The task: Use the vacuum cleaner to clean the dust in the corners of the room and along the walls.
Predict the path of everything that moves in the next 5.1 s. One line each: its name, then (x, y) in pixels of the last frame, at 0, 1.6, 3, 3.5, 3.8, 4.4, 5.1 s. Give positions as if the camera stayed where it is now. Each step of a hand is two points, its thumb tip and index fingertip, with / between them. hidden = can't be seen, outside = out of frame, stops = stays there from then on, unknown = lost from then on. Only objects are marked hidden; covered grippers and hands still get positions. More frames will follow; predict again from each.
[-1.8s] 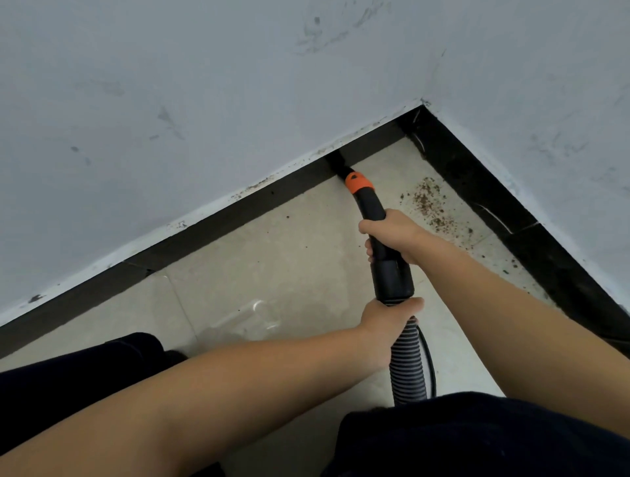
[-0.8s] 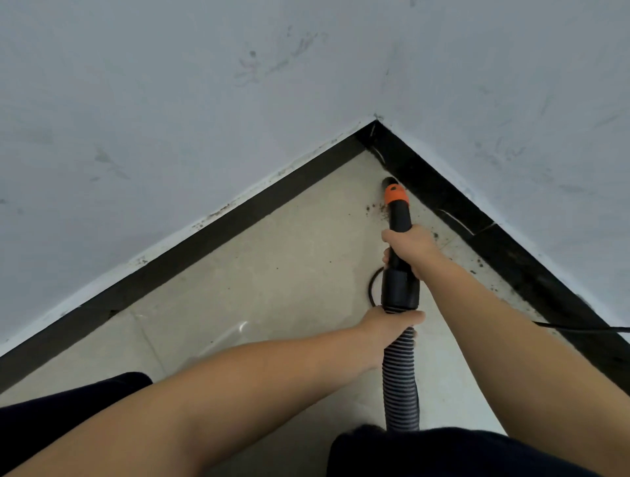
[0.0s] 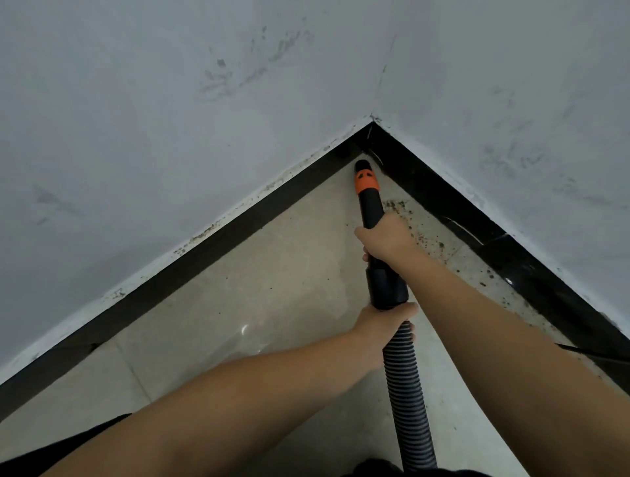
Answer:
black vacuum hose with orange-tipped handle: (387, 287) (388, 346) (326, 328) (361, 368) (342, 345) (359, 353) (346, 325)
left hand: (417, 312)/(407, 312) (408, 395)/(393, 403) (341, 375)/(335, 373) (364, 423)/(355, 418) (354, 399)/(350, 395) (367, 410)/(362, 402) (359, 375)/(353, 368)
right hand: (361, 230)/(370, 225) (381, 274)/(397, 277) (332, 263)/(343, 264) (378, 304)/(386, 307) (352, 280)/(364, 282) (380, 290)/(390, 294) (364, 266)/(375, 268)

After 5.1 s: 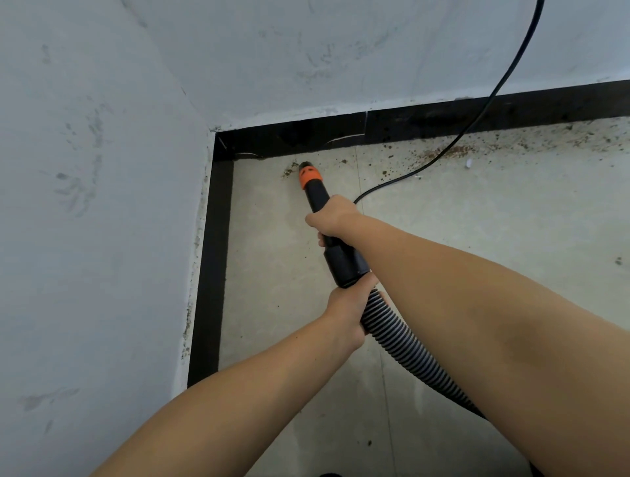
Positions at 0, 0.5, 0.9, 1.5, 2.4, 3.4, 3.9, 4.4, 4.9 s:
black vacuum hose with orange-tipped handle: (345, 265) (377, 244) (359, 246) (358, 254) (430, 283) (498, 308) (452, 287) (461, 272) (444, 261)
black power cord: (360, 198) (360, 198) (360, 198) (360, 198) (360, 198) (279, 243) (298, 238) (310, 233) (311, 243)
left hand: (386, 280)/(379, 282) (410, 266)/(404, 271) (396, 260)/(391, 265) (395, 266)/(389, 272) (471, 307)/(459, 307) (319, 275)/(318, 260) (310, 268)/(314, 252) (322, 264)/(325, 258) (490, 289)/(485, 288)
right hand: (314, 219)/(322, 214) (351, 199)/(360, 196) (324, 204)/(333, 200) (314, 217)/(321, 212) (387, 227)/(392, 223) (445, 253)/(449, 249) (409, 237)/(416, 231) (418, 225)/(423, 220) (399, 218)/(405, 213)

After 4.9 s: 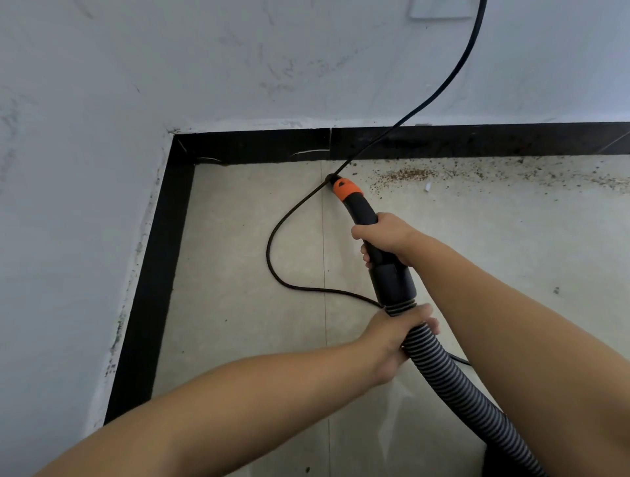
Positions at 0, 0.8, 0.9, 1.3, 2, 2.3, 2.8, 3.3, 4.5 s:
black vacuum hose with orange-tipped handle: (393, 283) (378, 258) (370, 253) (391, 291) (427, 298) (444, 286) (428, 290) (477, 270) (429, 257)
left hand: (433, 313)/(429, 312) (409, 283)/(403, 287) (400, 280)/(393, 284) (423, 324)/(419, 325) (464, 338)/(454, 338) (479, 325)/(469, 327) (464, 323)/(459, 326) (510, 305)/(501, 309) (467, 286)/(458, 289)
right hand: (353, 236)/(360, 232) (347, 214)/(353, 211) (338, 211)/(344, 208) (355, 241)/(362, 238) (396, 246)/(404, 246) (416, 235)/(424, 236) (394, 238)/(399, 237) (450, 219)/(461, 220) (399, 210)/(403, 210)

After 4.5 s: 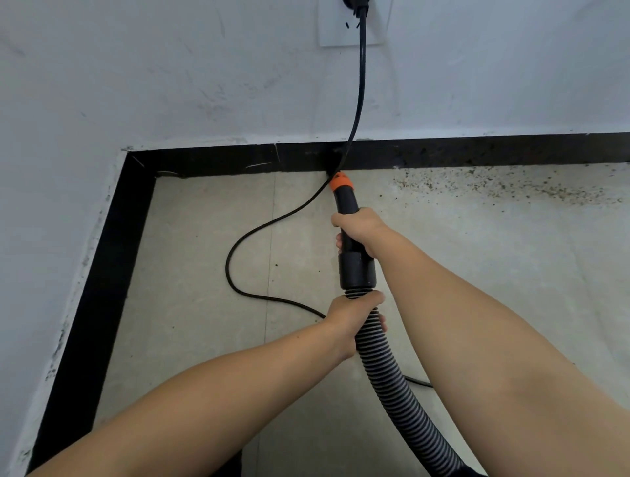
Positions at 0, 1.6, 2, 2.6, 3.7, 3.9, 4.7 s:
black vacuum hose with orange-tipped handle: (357, 270) (438, 305) (445, 287) (495, 284) (481, 286) (468, 284) (488, 263)
right hand: (332, 225)/(340, 224) (410, 254)/(420, 252) (409, 238)/(424, 228) (469, 242)/(475, 238) (446, 241)/(448, 233) (437, 238)/(440, 233) (462, 220)/(465, 216)

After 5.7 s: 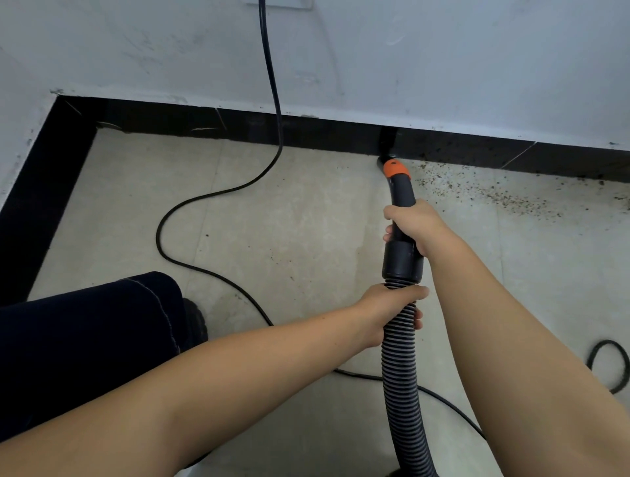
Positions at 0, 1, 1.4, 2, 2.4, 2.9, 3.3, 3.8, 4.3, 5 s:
black vacuum hose with orange-tipped handle: (403, 262) (389, 264) (393, 260) (455, 327) (465, 328) (484, 312) (471, 304) (443, 296) (480, 285) (451, 271)
left hand: (427, 295)/(419, 298) (416, 296)/(409, 300) (420, 292)/(413, 297) (486, 374)/(477, 376) (498, 375)/(487, 375) (506, 357)/(493, 357) (497, 345)/(485, 346) (470, 333)/(462, 335) (500, 322)/(488, 325) (474, 306)/(464, 308)
right hand: (385, 215)/(393, 211) (370, 218)/(375, 214) (375, 214)/(380, 210) (435, 271)/(443, 267) (450, 272)/(456, 267) (475, 261)/(482, 258) (463, 251)/(470, 248) (429, 243)/(436, 238) (473, 236)/(480, 233) (443, 222)/(450, 220)

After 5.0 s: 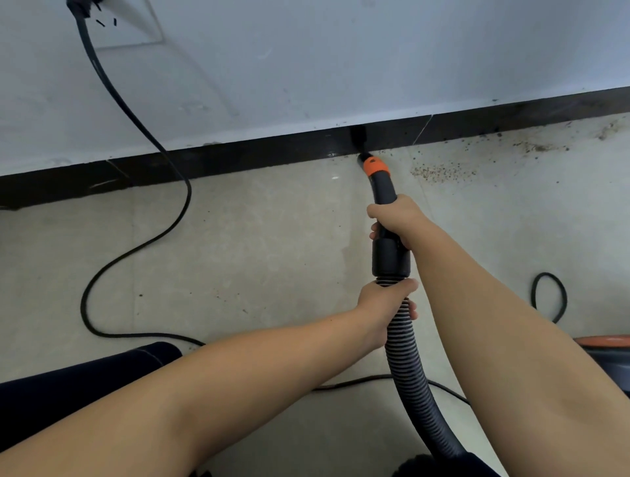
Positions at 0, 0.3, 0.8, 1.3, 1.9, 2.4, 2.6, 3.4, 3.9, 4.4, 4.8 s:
black vacuum hose with orange-tipped handle: (391, 258) (405, 244) (376, 257) (413, 283) (443, 299) (435, 287) (458, 290) (486, 276) (465, 273) (488, 257) (465, 271)
left hand: (418, 286)/(411, 290) (426, 271)/(418, 277) (405, 283)/(400, 287) (444, 317)/(435, 319) (477, 340)/(469, 341) (468, 323)/(457, 324) (487, 329)/(474, 330) (508, 310)/(498, 313) (495, 307)/(483, 309) (510, 289)/(500, 291) (495, 304)/(486, 307)
right hand: (371, 213)/(378, 208) (392, 201)/(401, 197) (350, 215)/(355, 208) (389, 238)/(395, 232) (419, 252)/(424, 248) (414, 241)/(420, 237) (444, 244)/(451, 240) (472, 231)/(478, 228) (445, 228)/(450, 225) (476, 215)/(482, 213) (441, 228)/(446, 223)

